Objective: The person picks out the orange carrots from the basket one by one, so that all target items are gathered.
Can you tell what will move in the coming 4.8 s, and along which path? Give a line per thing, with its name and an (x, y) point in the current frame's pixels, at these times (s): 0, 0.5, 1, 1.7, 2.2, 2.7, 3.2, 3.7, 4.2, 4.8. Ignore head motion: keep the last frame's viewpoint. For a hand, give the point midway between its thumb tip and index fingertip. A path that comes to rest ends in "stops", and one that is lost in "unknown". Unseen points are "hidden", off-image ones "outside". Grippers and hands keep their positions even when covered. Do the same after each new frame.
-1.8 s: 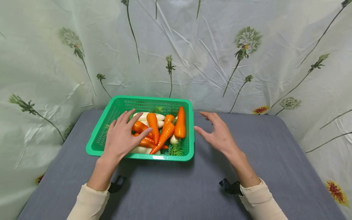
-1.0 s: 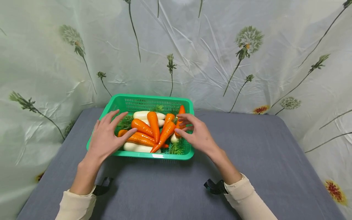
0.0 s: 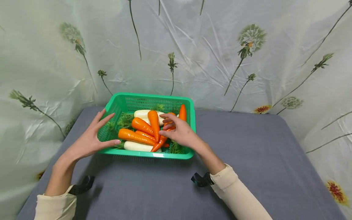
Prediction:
orange carrot: (155, 124) (155, 124) (155, 125) (158, 119) (163, 117) (177, 112) (199, 112) (218, 115) (236, 120) (249, 126)
left hand: (113, 128) (108, 130) (103, 131) stops
right hand: (157, 125) (153, 127) (149, 131) (154, 127) (161, 125) (175, 119) (198, 118) (219, 121) (236, 126) (248, 132)

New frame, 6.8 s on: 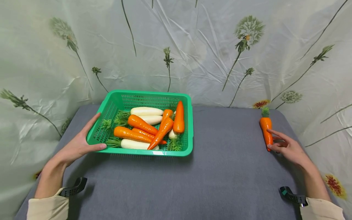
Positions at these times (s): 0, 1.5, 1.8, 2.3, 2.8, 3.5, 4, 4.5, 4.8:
orange carrot: (267, 132) (261, 132) stops
right hand: (267, 137) (256, 127) (246, 126) (232, 123) (217, 123) (199, 124) (185, 125) (172, 126) (166, 127)

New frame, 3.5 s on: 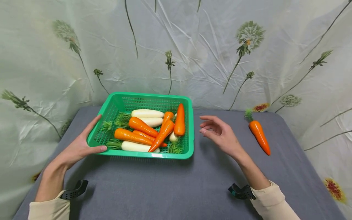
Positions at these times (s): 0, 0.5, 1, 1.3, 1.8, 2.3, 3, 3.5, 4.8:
orange carrot: (163, 134) (163, 134) (163, 134) (163, 134) (163, 134) (161, 135) (165, 132) (165, 127) (199, 118)
right hand: (200, 126) (186, 127) (174, 128) (168, 129) (157, 137) (155, 137) (155, 138) (158, 134) (197, 124)

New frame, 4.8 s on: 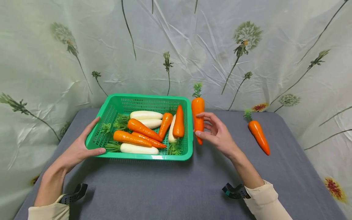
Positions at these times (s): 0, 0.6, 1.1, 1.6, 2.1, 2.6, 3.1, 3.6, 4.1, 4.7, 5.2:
orange carrot: (198, 119) (213, 123) (226, 128) (238, 131) (245, 132) (249, 136) (250, 136) (247, 137) (250, 137) (254, 138) (254, 138)
right hand: (195, 125) (213, 127) (225, 131) (239, 134) (248, 136) (253, 139) (255, 142) (253, 148) (256, 149) (260, 149) (260, 144)

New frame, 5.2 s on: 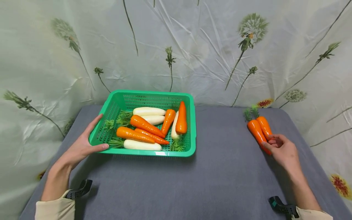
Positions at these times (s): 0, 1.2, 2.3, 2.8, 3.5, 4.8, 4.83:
right hand: (265, 141) (228, 124) (202, 122) (193, 120) (184, 116) (175, 127) (175, 127)

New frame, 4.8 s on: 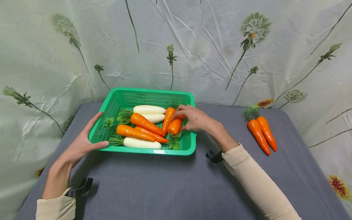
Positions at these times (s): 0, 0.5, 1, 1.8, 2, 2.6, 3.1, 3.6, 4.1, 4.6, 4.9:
orange carrot: (177, 123) (173, 121) (177, 108) (192, 108) (197, 107) (210, 111) (218, 117) (226, 123) (234, 129) (242, 133) (244, 135)
right hand: (175, 126) (172, 123) (174, 110) (191, 95) (197, 95) (209, 100) (218, 105) (227, 112) (236, 118) (242, 122) (245, 124)

